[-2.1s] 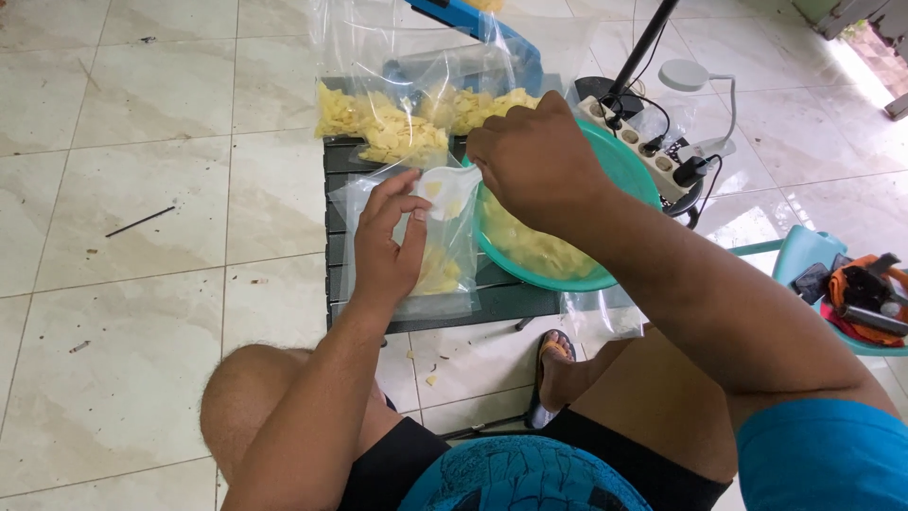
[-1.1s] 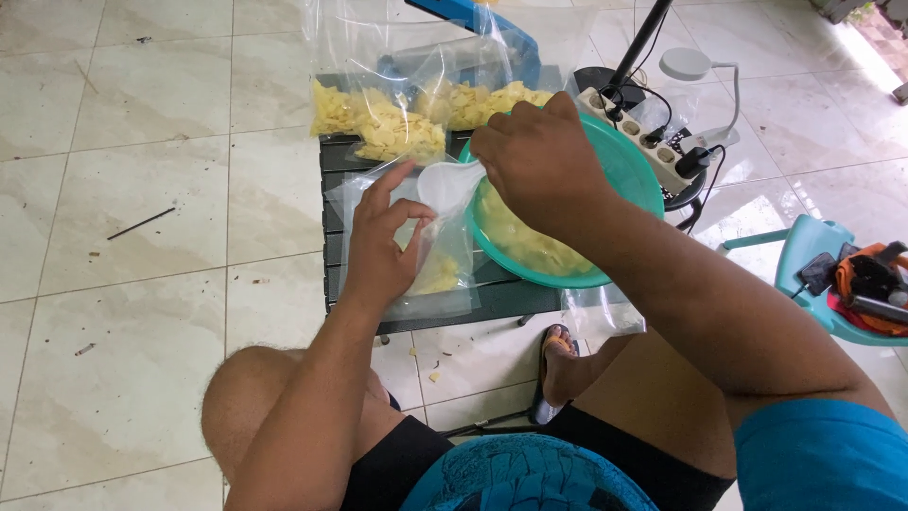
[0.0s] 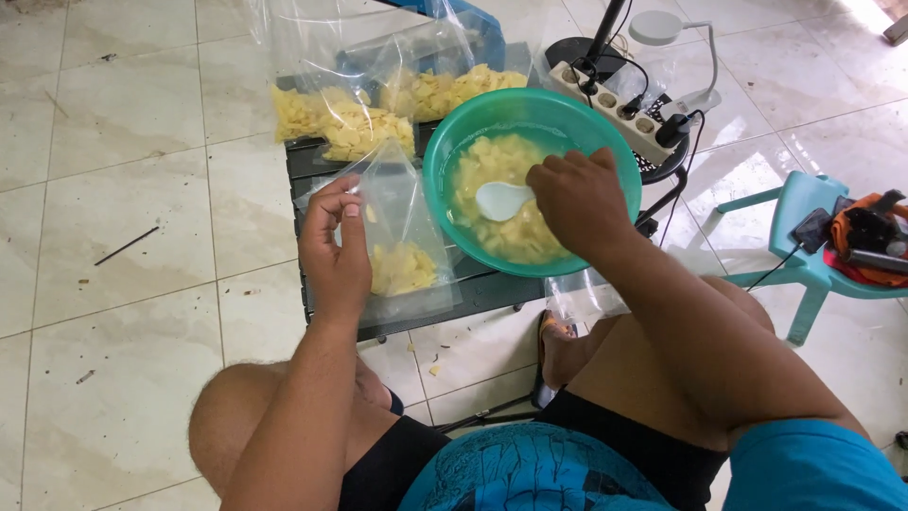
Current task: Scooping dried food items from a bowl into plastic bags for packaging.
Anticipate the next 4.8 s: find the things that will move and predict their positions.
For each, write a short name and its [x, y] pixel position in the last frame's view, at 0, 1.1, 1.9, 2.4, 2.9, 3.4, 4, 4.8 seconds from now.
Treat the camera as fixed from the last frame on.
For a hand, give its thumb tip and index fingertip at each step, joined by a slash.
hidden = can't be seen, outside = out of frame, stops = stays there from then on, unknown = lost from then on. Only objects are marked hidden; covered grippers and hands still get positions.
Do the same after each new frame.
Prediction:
white plastic spoon: [508, 199] [555, 203] [511, 228] [526, 239] [522, 230] stops
right hand: [543, 187]/[546, 195] [588, 190]/[579, 191] [545, 221]/[541, 223] [562, 227]/[558, 234] stops

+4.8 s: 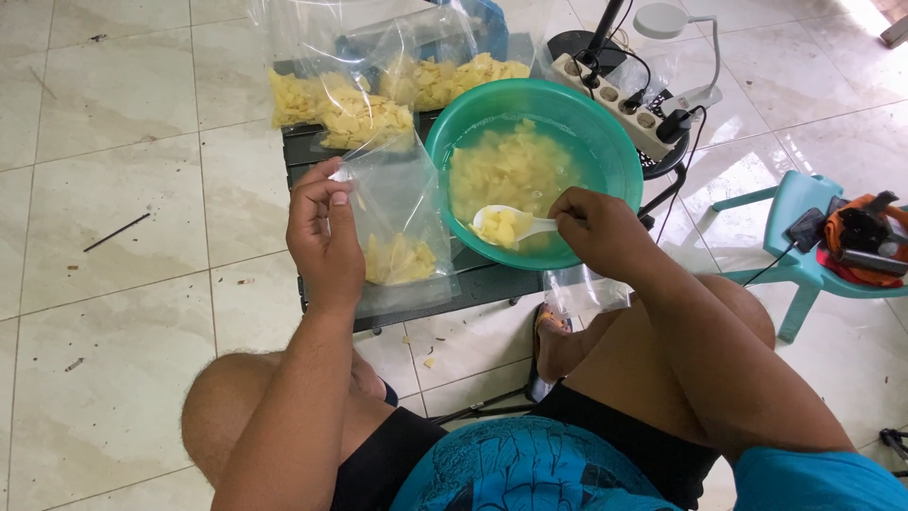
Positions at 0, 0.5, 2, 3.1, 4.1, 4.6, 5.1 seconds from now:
white plastic spoon: [518, 224] [530, 150] [499, 208] [589, 219] [562, 236] [544, 245] [532, 243]
right hand: [565, 221]/[556, 223] [587, 140]/[572, 145] [531, 193]/[538, 204] [633, 219]/[626, 207] [608, 230]/[619, 220] [586, 294]/[576, 256] [551, 303]/[543, 246]

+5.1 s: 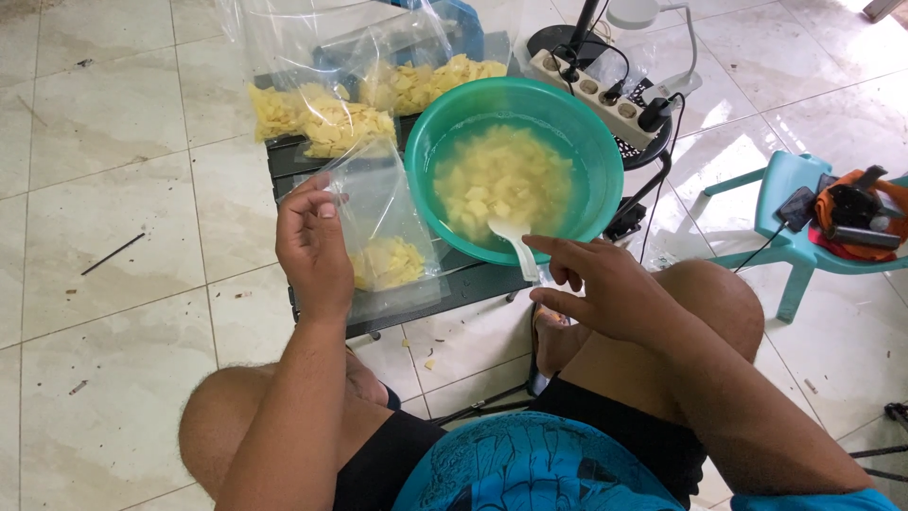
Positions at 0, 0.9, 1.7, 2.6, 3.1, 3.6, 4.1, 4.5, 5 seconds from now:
clear plastic bag of yellow slices: [376, 221] [387, 221] [488, 151] [521, 121] [539, 131] [549, 134] [534, 126] [541, 123] [547, 124]
left hand: [324, 204]/[329, 198] [317, 201]/[325, 199] [430, 67]/[426, 66] [477, 89]/[460, 95] [474, 76]/[481, 94] [484, 88]/[502, 81] [478, 121]/[445, 121] [471, 115]/[471, 120] [503, 120]/[498, 112]
right hand: [536, 297]/[525, 242] [510, 225]/[497, 210] [505, 172]/[473, 162] [559, 78]/[512, 107] [576, 88]/[524, 109] [595, 85]/[546, 123] [605, 84]/[554, 100] [598, 91]/[548, 112] [602, 90]/[555, 99]

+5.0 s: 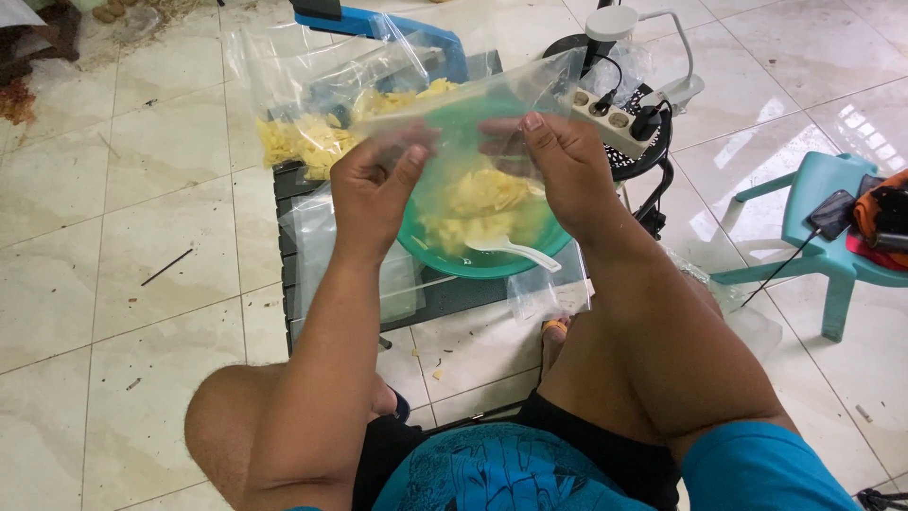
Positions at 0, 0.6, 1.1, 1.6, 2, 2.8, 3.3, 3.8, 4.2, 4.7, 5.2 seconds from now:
clear plastic bag of yellow slices: [475, 146] [482, 68] [565, 75] [540, 81] [552, 83] [532, 99] [548, 88] [548, 89] [541, 92] [539, 91] [534, 83]
left hand: [425, 146]/[427, 138] outside outside [503, 16]/outside outside/[476, 2] [452, 98]/[426, 129] [452, 129]/[436, 97] [443, 153]/[442, 165] [497, 162]/[499, 148] [507, 166]/[516, 162] [531, 148]/[535, 142]
right hand: [526, 112]/[489, 122] [558, 124]/[520, 99] [614, 81]/[579, 78] [573, 88]/[557, 90] [600, 99]/[544, 77] [561, 104]/[574, 87] [592, 87]/[594, 72] [626, 56]/[592, 66] [600, 64]/[590, 71] [595, 55]/[587, 70] [594, 18]/[597, 43]

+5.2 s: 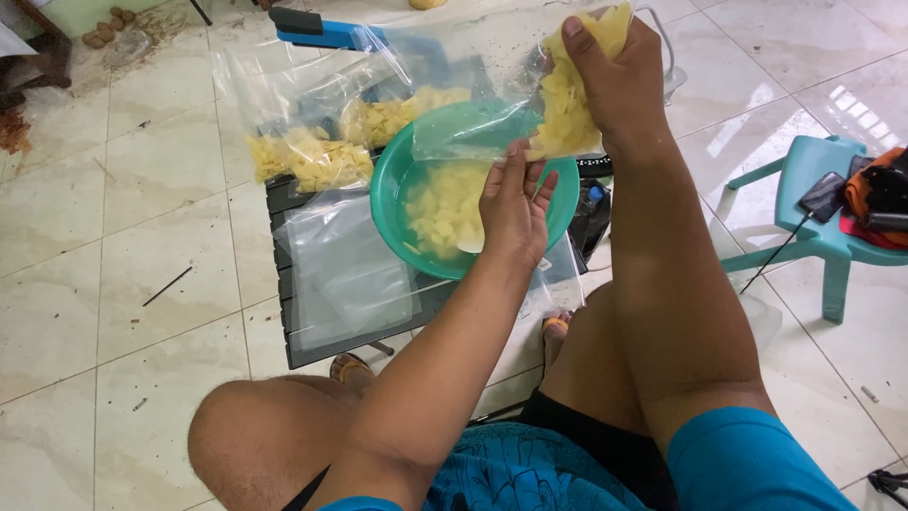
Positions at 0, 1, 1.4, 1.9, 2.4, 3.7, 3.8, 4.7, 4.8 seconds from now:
clear plastic bag of yellow slices: [514, 85] [525, 81] [530, 84] [532, 84] [534, 85] [431, 84] [424, 90] [404, 105] [404, 105]
left hand: [515, 149]/[520, 143] [530, 146]/[542, 144] [538, 148]/[552, 146] [543, 150]/[560, 156] [545, 151]/[566, 153] [369, 75]/[352, 98] [356, 102]/[355, 104] [398, 197]/[385, 184] [394, 189]/[381, 180]
right hand: [566, 18]/[571, 42] [566, 24]/[592, 40] [561, 25]/[593, 46] [558, 31]/[588, 38] [559, 33]/[588, 45] [507, 100]/[488, 102] [505, 99]/[479, 96] [461, 171]/[459, 157] [452, 186]/[445, 148]

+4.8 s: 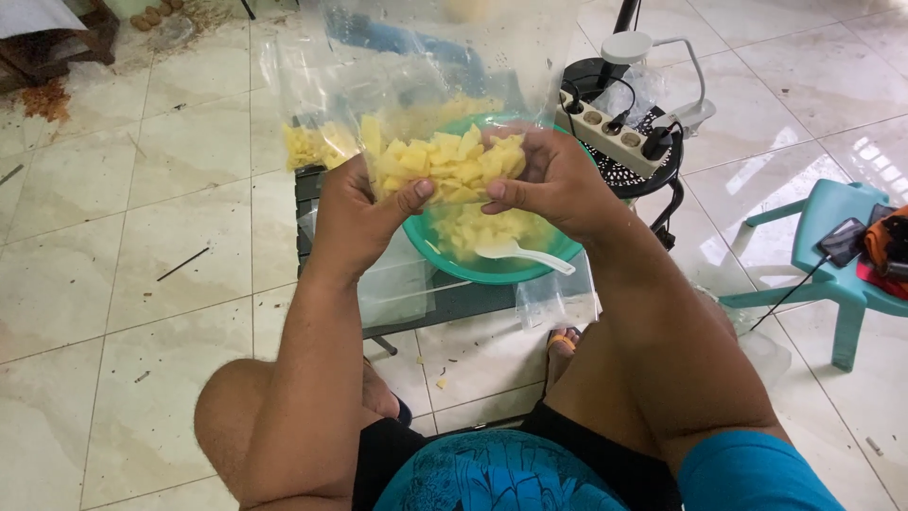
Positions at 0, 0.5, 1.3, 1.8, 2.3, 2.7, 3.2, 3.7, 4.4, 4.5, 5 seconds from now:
clear plastic bag of yellow slices: [447, 106] [450, 115] [446, 126] [447, 115] [437, 113] [420, 90] [463, 67] [463, 79] [427, 88] [423, 88] [395, 111]
left hand: [429, 184]/[417, 175] [423, 175]/[419, 169] [431, 182]/[428, 169] [426, 192]/[420, 182] [420, 205]/[408, 192] [431, 186]/[410, 152] [456, 149]/[443, 135] [442, 132]/[437, 113] [405, 124]/[400, 123] [401, 126]/[395, 121] [379, 162]/[375, 146]
right hand: [484, 188]/[479, 152] [482, 174]/[477, 160] [469, 182]/[469, 165] [466, 190]/[469, 160] [468, 211]/[466, 191] [470, 185]/[465, 144] [484, 147]/[475, 110] [528, 110]/[497, 69] [493, 124]/[482, 108] [487, 126]/[480, 102] [462, 134]/[462, 120]

